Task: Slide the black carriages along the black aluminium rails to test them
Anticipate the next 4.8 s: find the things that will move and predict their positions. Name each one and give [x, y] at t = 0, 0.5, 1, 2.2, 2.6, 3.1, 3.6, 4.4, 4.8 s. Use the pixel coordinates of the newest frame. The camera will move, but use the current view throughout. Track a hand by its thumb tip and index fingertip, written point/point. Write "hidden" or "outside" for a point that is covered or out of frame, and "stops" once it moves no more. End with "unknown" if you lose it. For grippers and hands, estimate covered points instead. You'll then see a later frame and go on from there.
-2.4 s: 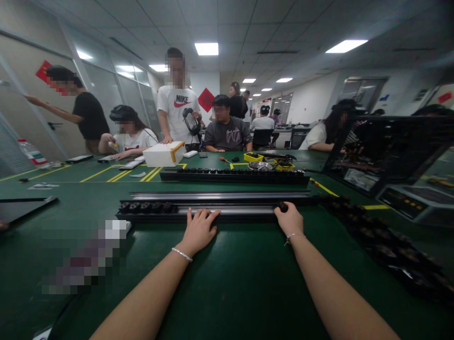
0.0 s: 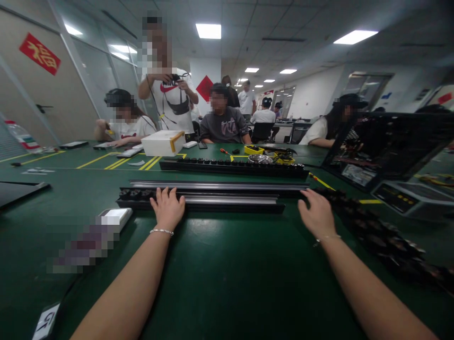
black wheeled carriage: hidden hidden [177, 197] [181, 196] [185, 196] [188, 196] [189, 195] stops
left hand: [182, 197]/[175, 190] [183, 197]/[178, 190] [183, 197]/[180, 190] [189, 198]/[192, 191] [190, 198]/[180, 190] [191, 199]/[183, 190] [192, 200]/[186, 193] stops
right hand: [301, 200]/[299, 192] [271, 204]/[268, 201] stops

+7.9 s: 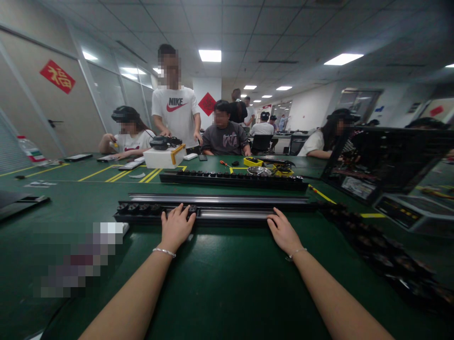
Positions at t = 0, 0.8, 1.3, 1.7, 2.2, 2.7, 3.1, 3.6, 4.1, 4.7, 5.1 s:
black wheeled carriage: [192, 210] [194, 210] [196, 210] [198, 210] [200, 210] [203, 210] [206, 211] [210, 210] [211, 210] [216, 210] [218, 210]
left hand: [193, 214]/[190, 207] [196, 215]/[191, 207] [197, 215]/[192, 207] [199, 216]/[194, 208] [200, 216]/[196, 208] [204, 218]/[200, 208] [207, 219]/[202, 209] [209, 222]/[206, 210] [211, 223]/[208, 211] [213, 225]/[211, 212] [214, 225]/[212, 212]

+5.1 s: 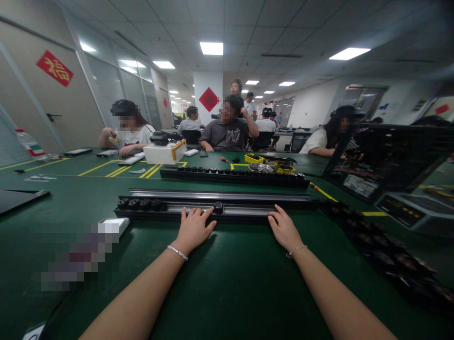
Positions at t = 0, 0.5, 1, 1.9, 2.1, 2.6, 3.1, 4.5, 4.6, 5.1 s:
black wheeled carriage: [219, 207] [221, 207] [221, 207] [224, 209] [226, 209] [228, 207] [233, 208] [247, 207] [248, 207] [252, 207]
left hand: [215, 221]/[213, 208] [216, 223]/[215, 208] [220, 227]/[217, 210] stops
right hand: [270, 216]/[267, 215] [269, 216]/[267, 216] [257, 218]/[257, 209] [227, 215]/[225, 203] [227, 212]/[226, 202] [226, 209]/[227, 202] [232, 208]/[232, 203] [246, 209]/[246, 203] [246, 209]/[247, 203] [251, 209]/[250, 203]

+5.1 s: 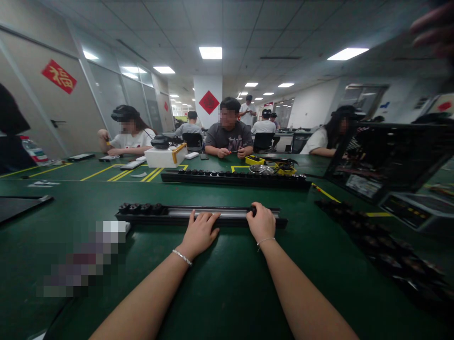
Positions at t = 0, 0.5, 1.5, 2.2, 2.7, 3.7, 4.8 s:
black wheeled carriage: [253, 210] [259, 209] [272, 210] [278, 211] [281, 211] [294, 212] [318, 205]
right hand: [252, 211]/[251, 206] [257, 211]/[258, 205] [268, 211]/[270, 206] [272, 211]/[278, 206] [275, 211]/[280, 206] [286, 211]/[294, 209] [312, 205]/[319, 203]

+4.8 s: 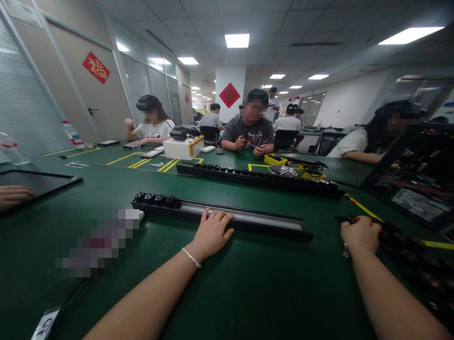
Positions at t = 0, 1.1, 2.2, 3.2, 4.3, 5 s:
black wheeled carriage: [171, 201] [174, 202] [181, 203] [188, 204] [197, 206] [202, 207]
left hand: [231, 229]/[234, 216] [186, 204]/[183, 197] [183, 204]/[178, 192] [190, 205]/[185, 193] [201, 207]/[197, 196] [206, 208]/[196, 197]
right hand: [344, 220]/[354, 218] [280, 219]/[276, 213] stops

